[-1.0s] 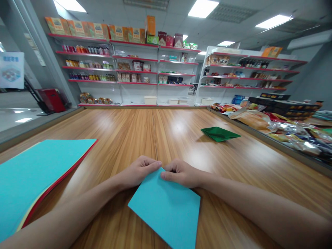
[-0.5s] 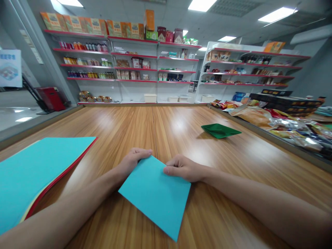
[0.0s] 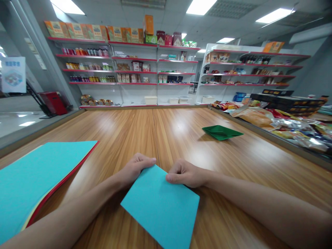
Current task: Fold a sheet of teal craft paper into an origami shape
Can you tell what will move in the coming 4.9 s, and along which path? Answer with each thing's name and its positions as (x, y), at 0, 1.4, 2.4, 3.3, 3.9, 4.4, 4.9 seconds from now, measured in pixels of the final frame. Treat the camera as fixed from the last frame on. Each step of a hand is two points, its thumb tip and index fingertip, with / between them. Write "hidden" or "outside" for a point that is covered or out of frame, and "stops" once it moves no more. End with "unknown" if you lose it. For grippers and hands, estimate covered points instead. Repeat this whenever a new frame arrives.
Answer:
folded teal paper: (162, 204) (165, 220) (166, 217) (159, 209) (162, 214) (162, 210) (159, 204)
left hand: (158, 160)/(142, 173) (170, 183)/(153, 187) (162, 170)/(153, 177) (157, 161)/(147, 170) (162, 169)/(153, 179) (163, 177)/(155, 183) (156, 170)/(151, 178)
right hand: (167, 179)/(184, 181) (166, 178)/(171, 183) (166, 178)/(172, 182) (168, 178)/(172, 182) (165, 178)/(168, 182) (167, 179)/(168, 182) (166, 177)/(164, 177)

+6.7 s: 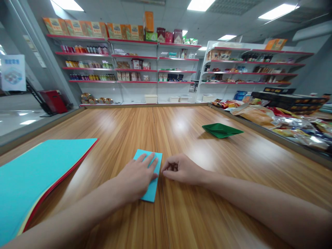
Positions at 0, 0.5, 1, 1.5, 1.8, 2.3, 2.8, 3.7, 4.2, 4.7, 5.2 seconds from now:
folded teal paper: (149, 174) (153, 176) (153, 175) hidden hidden hidden (157, 182) (149, 164) (153, 169) stops
left hand: (154, 174)/(159, 164) (160, 170)/(157, 152) (162, 173)/(157, 153) unknown
right hand: (165, 174)/(163, 176) (170, 196)/(171, 195) (170, 184)/(172, 187) (165, 175)/(170, 177) (168, 182)/(173, 184) (168, 171)/(171, 172) (165, 159)/(168, 162) (166, 175)/(167, 177) (162, 171)/(165, 173) (168, 181)/(168, 183) (169, 186)/(172, 189)

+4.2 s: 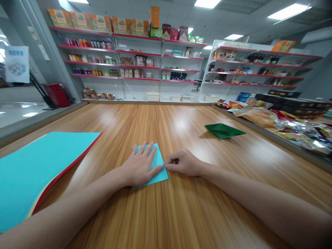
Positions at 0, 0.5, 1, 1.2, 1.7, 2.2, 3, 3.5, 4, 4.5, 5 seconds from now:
folded teal paper: (156, 165) (155, 165) (156, 165) hidden hidden hidden hidden (162, 179) (165, 188) stops
right hand: (166, 167)/(168, 169) (171, 177)/(171, 179) (172, 181)/(175, 184) (171, 181)/(173, 184) (171, 177)/(173, 181) (173, 181)/(175, 184) (173, 184)/(176, 186) (171, 175)/(177, 178) (173, 163)/(176, 165) (170, 155)/(175, 159) (173, 166)/(176, 168)

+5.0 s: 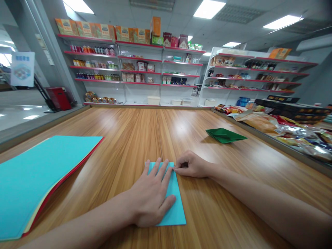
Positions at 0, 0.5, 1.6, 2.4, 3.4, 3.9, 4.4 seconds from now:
folded teal paper: (169, 195) (167, 186) (165, 183) (165, 187) (166, 188) (167, 189) hidden
left hand: (178, 197)/(175, 168) (175, 190)/(173, 164) (172, 190)/(173, 164) (174, 193)/(176, 165) unknown
right hand: (176, 171)/(179, 174) (174, 170)/(179, 173) (175, 197)/(177, 199) (178, 175)/(180, 178) (178, 226)/(177, 226) (178, 204)/(179, 204) (181, 189)/(183, 192)

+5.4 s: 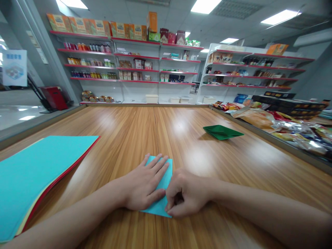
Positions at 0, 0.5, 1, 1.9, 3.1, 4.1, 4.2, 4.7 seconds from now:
folded teal paper: hidden hidden hidden (162, 186) (161, 193) (161, 198) stops
right hand: (171, 215)/(169, 215) (173, 217)/(170, 216) (173, 218)/(170, 214) (173, 210)/(171, 210) (173, 197)/(176, 198) (178, 188)/(180, 190) (179, 185)/(181, 186) (181, 175)/(183, 177)

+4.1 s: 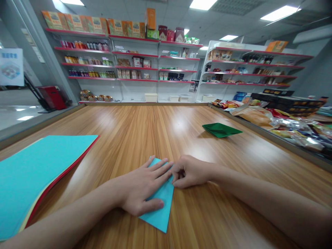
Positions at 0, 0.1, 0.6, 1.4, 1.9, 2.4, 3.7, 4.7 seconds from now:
folded teal paper: (160, 195) (161, 195) (161, 195) (161, 195) (160, 179) (160, 170) (160, 171) (158, 167)
right hand: (178, 184)/(179, 187) (178, 182)/(181, 183) (180, 173)/(182, 174) (180, 163)/(184, 162) (168, 158)/(173, 153) (171, 152)/(168, 143) (169, 154)/(171, 143) (163, 169)/(159, 160)

